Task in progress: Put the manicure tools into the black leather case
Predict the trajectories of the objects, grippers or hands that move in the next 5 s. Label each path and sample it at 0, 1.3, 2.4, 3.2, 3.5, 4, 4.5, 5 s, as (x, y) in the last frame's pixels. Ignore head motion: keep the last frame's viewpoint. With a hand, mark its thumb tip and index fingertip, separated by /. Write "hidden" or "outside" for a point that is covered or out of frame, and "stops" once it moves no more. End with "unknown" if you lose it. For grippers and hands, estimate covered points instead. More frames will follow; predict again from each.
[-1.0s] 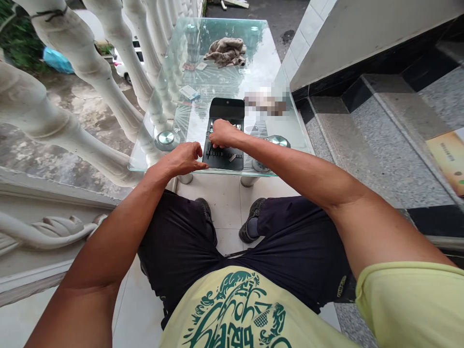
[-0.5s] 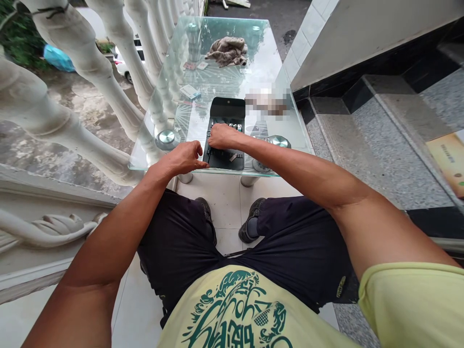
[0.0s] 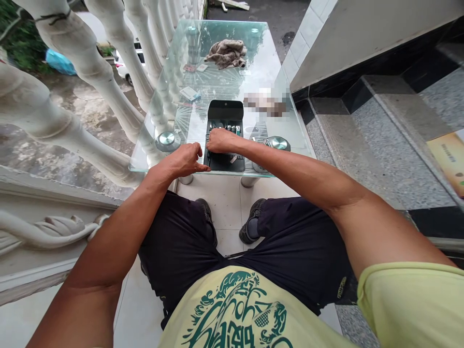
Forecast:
flat silver nail file with dark green handle: (233, 159) (228, 160) (235, 152) (213, 166) (220, 166) (224, 165) (224, 164) (219, 166)
left hand: (208, 170)/(202, 159) (209, 149)/(201, 149) (231, 151)/(224, 158) (215, 170)/(212, 175) (219, 170)/(218, 175) (223, 168)/(223, 174) (224, 166)/(223, 174) (219, 170)/(218, 177)

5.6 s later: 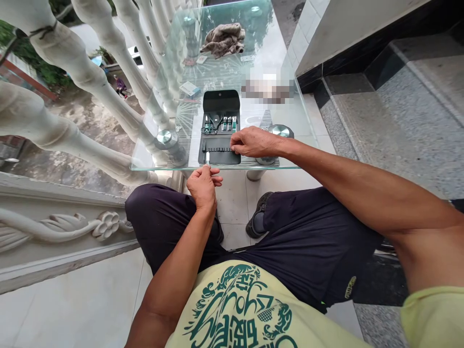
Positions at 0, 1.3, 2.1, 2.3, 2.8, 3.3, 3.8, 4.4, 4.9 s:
flat silver nail file with dark green handle: (207, 160) (202, 156) (202, 154) (202, 153) (203, 152) (204, 150) (205, 149) (206, 151) (210, 155)
left hand: (207, 164)/(210, 169) (201, 162)/(197, 159) (202, 161)/(205, 157) (201, 160)/(204, 156) (201, 158)/(204, 154) (202, 156)/(204, 157) (203, 154)/(202, 158) (206, 158)/(205, 159) (213, 162)/(210, 159)
right hand: (235, 150)/(233, 155) (223, 166)/(223, 166) (224, 166)/(223, 166) (224, 167)/(222, 166) (223, 168)/(223, 165) (225, 167)/(226, 168) (223, 168)/(225, 166) (248, 117)/(246, 117) (268, 119)/(268, 121)

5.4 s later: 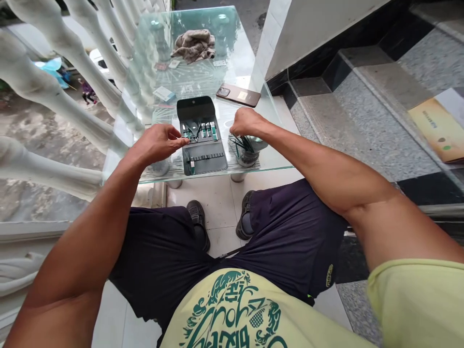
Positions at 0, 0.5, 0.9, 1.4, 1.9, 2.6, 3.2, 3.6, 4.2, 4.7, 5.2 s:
thin dark manicure pick: hidden (197, 139) (196, 148) (195, 147) (194, 151) (194, 159) stops
left hand: (190, 141)/(183, 143) (193, 172)/(184, 151) (196, 177)/(190, 153) (196, 177)/(191, 151) (196, 177)/(191, 151) (195, 177)/(190, 152) (195, 176)/(189, 150) stops

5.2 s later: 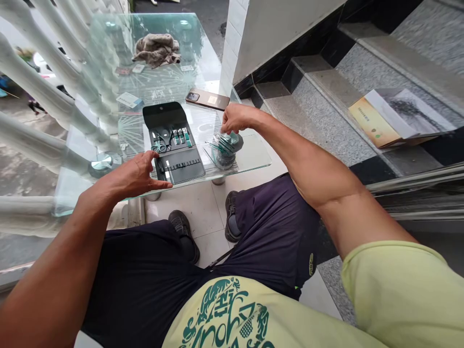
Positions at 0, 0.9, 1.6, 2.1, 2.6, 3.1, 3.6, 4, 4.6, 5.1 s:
right hand: (222, 136)/(226, 135) (210, 137)/(210, 133) (217, 142)/(219, 136) (218, 141)/(217, 136) (209, 139)/(209, 128) (203, 140)/(206, 129) (208, 138)/(208, 130) (212, 134)/(213, 126) (213, 138)/(208, 128) (210, 140)/(209, 132)

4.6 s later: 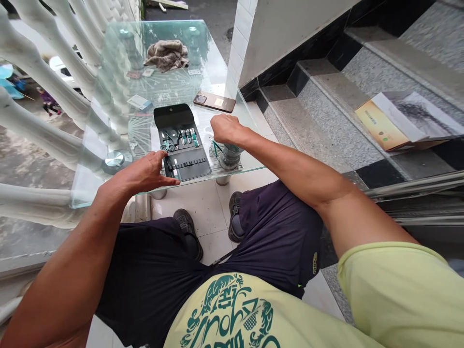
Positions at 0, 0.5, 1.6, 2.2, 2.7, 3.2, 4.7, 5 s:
green-handled steel cuticle tool: hidden (215, 145) (189, 178) (183, 175) (180, 175) (178, 172) (177, 167) (177, 167)
left hand: (179, 182)/(169, 160) (180, 183)/(171, 162) (182, 182)/(173, 164) (182, 182)/(173, 165) (188, 190)/(178, 165) (188, 190)/(176, 166) (184, 181)/(171, 163) (182, 182)/(171, 160)
right hand: (220, 138)/(214, 129) (216, 140)/(216, 133) (193, 181)/(192, 183) (186, 179)/(191, 178) (188, 179)/(188, 179) (184, 176)/(185, 178) (228, 132)/(224, 132) (223, 139)/(222, 137)

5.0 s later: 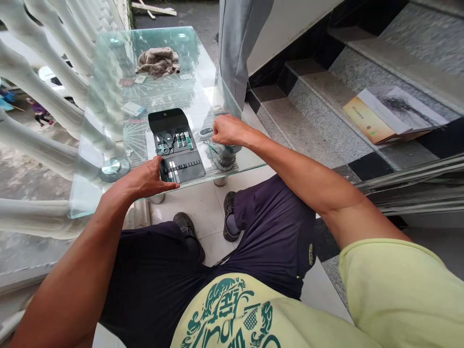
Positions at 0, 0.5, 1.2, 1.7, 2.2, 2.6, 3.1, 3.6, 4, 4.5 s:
slim teal-handled manicure tool: (214, 147) (209, 150) (189, 172) (184, 178) (182, 176) (179, 176) (178, 177) (178, 175) (180, 174) (181, 172)
right hand: (217, 141)/(216, 140) (217, 148)/(217, 145) (194, 177)/(200, 181) (186, 178)/(188, 179) (182, 177)/(187, 170) (180, 175)/(184, 172) (179, 184)/(181, 192) (179, 181)/(181, 185) (185, 179)/(189, 186) (185, 177)/(187, 180)

